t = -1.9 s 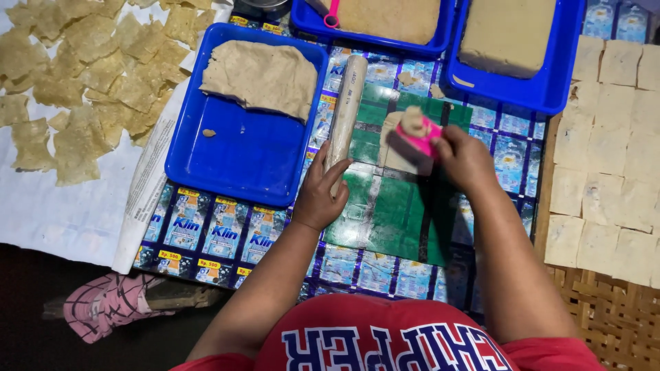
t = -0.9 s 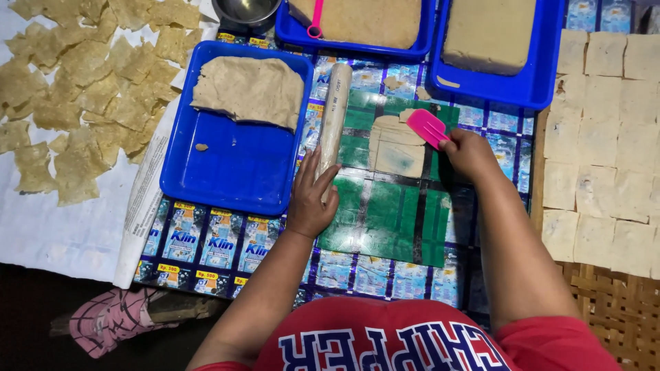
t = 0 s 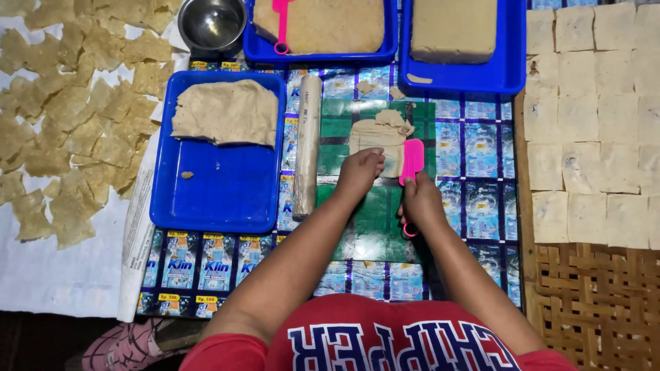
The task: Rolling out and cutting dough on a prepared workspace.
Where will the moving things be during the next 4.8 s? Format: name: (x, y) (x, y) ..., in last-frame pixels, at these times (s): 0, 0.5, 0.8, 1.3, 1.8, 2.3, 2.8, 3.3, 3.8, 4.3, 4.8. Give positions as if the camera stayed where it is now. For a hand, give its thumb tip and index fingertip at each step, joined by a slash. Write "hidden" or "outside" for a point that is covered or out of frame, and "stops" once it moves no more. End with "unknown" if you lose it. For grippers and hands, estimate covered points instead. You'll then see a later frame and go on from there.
pink plastic spatula: (411, 177) (411, 174) (424, 181) (389, 170) (423, 173) (451, 165) stops
thin cut dough square: (384, 162) (384, 160) (388, 160) (370, 162) (368, 158) (371, 162) (478, 203) outside outside outside outside
left hand: (376, 155)/(382, 151) (360, 140)/(382, 155) (365, 139)/(382, 153) (359, 138)/(377, 151) (362, 151)/(358, 147) (374, 160)/(376, 154) (467, 183)/(469, 175) outside outside outside outside
right hand: (406, 181)/(406, 190) (409, 187)/(408, 186) (423, 189)/(417, 197) (397, 206)/(400, 176) (419, 203)/(427, 179) (410, 170)/(387, 166) (535, 210)/(503, 202) outside outside outside outside

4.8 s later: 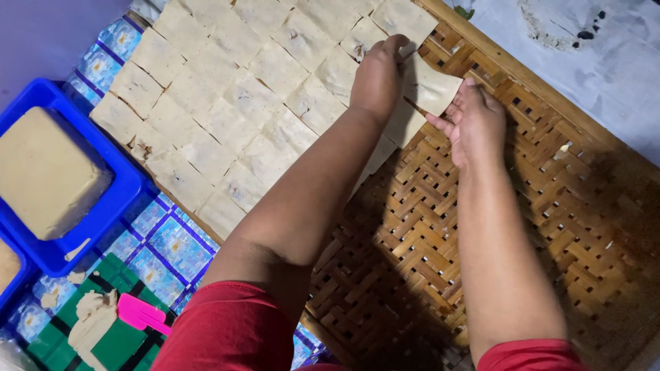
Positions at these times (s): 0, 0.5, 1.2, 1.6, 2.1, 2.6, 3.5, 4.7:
pink plastic spatula: (151, 318) (151, 318) (151, 318) (186, 316) outside (148, 320) (128, 310) (196, 332)
plastic-wrapped rolling pin: (12, 359) (12, 359) (12, 359) (12, 359) (12, 359) (12, 359) (12, 359) outside
thin cut dough square: (434, 88) (419, 85) hidden hidden hidden hidden hidden hidden
irregular piece of dough: (93, 322) (93, 322) (93, 322) (93, 322) (93, 322) (124, 315) (114, 335) (147, 329)
left hand: (399, 68)/(404, 44) (387, 70)/(378, 52) outside outside outside outside (86, 367)/(91, 358) outside
right hand: (473, 82)/(456, 84) (476, 123)/(471, 111) (215, 333)/(205, 327) (220, 321)/(199, 300) (177, 370)/(164, 364) (161, 326)/(164, 310) (148, 302)/(136, 304) (205, 332)/(189, 324)

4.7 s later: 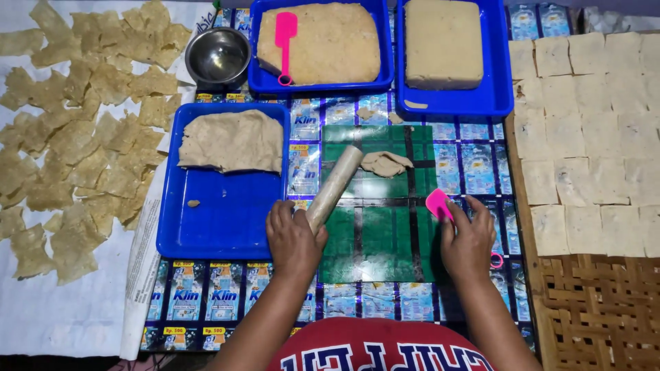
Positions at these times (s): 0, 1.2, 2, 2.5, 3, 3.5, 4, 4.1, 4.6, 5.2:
plastic-wrapped rolling pin: (328, 198) (391, 159) (388, 186) (391, 204) (393, 192) (369, 201) (387, 203) (395, 200) (394, 171) (402, 167)
left hand: (320, 228)/(302, 217) (374, 141)/(367, 141) (369, 176)/(363, 153) (374, 200)/(368, 181) (407, 148)/(408, 125) (360, 164)/(361, 142) (365, 202)/(353, 180) (363, 203)/(349, 180) (334, 154)/(321, 136) (357, 156)/(347, 128)
right hand: (446, 219)/(446, 204) (417, 139)/(426, 144) (412, 169)/(412, 146) (422, 225)/(420, 193) (404, 210)/(429, 187) (379, 226)/(392, 194) (428, 207)/(417, 186) (417, 210)/(408, 183) (368, 155)/(368, 132) (416, 190)/(419, 149)

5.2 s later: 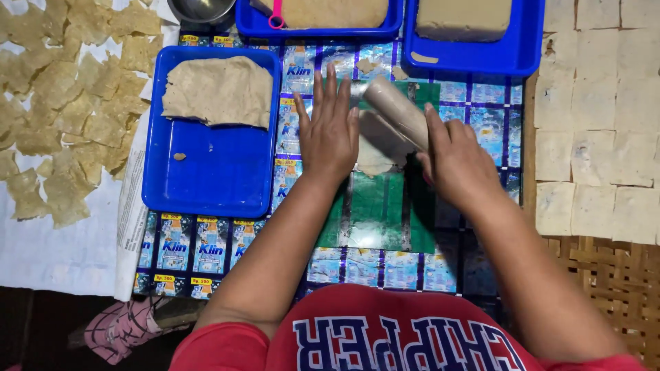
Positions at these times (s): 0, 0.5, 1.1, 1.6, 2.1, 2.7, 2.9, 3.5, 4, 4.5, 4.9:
plastic-wrapped rolling pin: (410, 124) (412, 189) (418, 147) (376, 145) (376, 127) (427, 171) (387, 162) (355, 128) (355, 168) (363, 106) (368, 131)
left hand: (355, 112)/(344, 77) (422, 136)/(426, 104) (378, 88)/(367, 67) (354, 127)/(345, 100) (351, 97)/(336, 63) (389, 173)/(382, 141) (376, 160)/(366, 132) (342, 83)/(323, 49) (339, 184)/(336, 153) (352, 57)/(338, 25) (344, 157)/(338, 118)
right hand: (422, 154)/(430, 105) (396, 209)/(433, 176) (426, 161)/(417, 129) (388, 137)/(404, 97) (393, 103)/(417, 60) (450, 193)/(450, 161) (416, 176)/(412, 149) (376, 102)/(394, 56) (378, 189)/(398, 149) (388, 63)/(398, 25) (456, 150)/(471, 143)

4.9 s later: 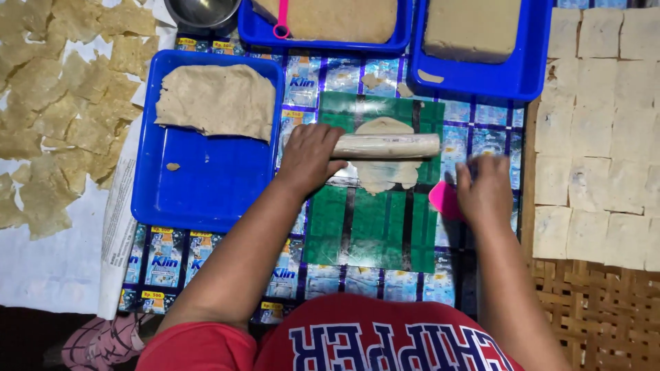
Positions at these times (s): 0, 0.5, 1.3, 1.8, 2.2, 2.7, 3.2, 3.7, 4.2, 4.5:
pink plastic spatula: (449, 204) (450, 198) (410, 192) (417, 158) (468, 182) (438, 182) (397, 179) (391, 216) (357, 220) (355, 203)
plastic-wrapped rolling pin: (371, 146) (318, 133) (324, 136) stops
left hand: (345, 170)/(342, 132) (325, 182)/(320, 145) (334, 206)/(329, 176) (334, 205)/(329, 176) (336, 205)/(332, 176) (336, 205)/(333, 176) (336, 204)/(332, 175) (337, 204)/(333, 176) (333, 210)/(328, 182) (331, 210)/(325, 183)
right hand: (455, 170)/(470, 164) (447, 215)/(460, 207) (409, 200)/(419, 192) (416, 160)/(428, 158) (477, 188)/(479, 184) (446, 182)/(450, 183) (402, 175)/(408, 177) (391, 227)/(402, 224) (356, 225)/(368, 219) (356, 207)/(370, 199)

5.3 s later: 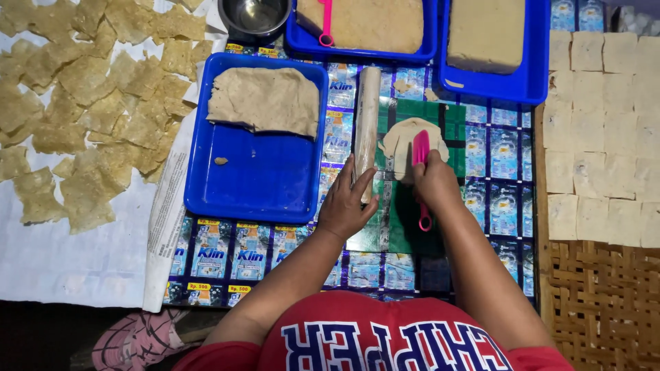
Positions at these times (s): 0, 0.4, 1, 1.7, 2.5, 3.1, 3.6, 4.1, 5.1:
pink plastic spatula: (422, 165) (399, 203) (401, 156) (479, 145) (442, 138) (455, 144) (463, 165) (447, 134) (436, 209)
right hand: (420, 166)/(427, 167) (396, 212)/(404, 212) (400, 160)/(407, 161) (481, 147)/(482, 148) (442, 144)/(448, 142) (466, 161)/(460, 141) (458, 169)/(452, 163) (454, 133)/(455, 141) (437, 209)/(441, 219)

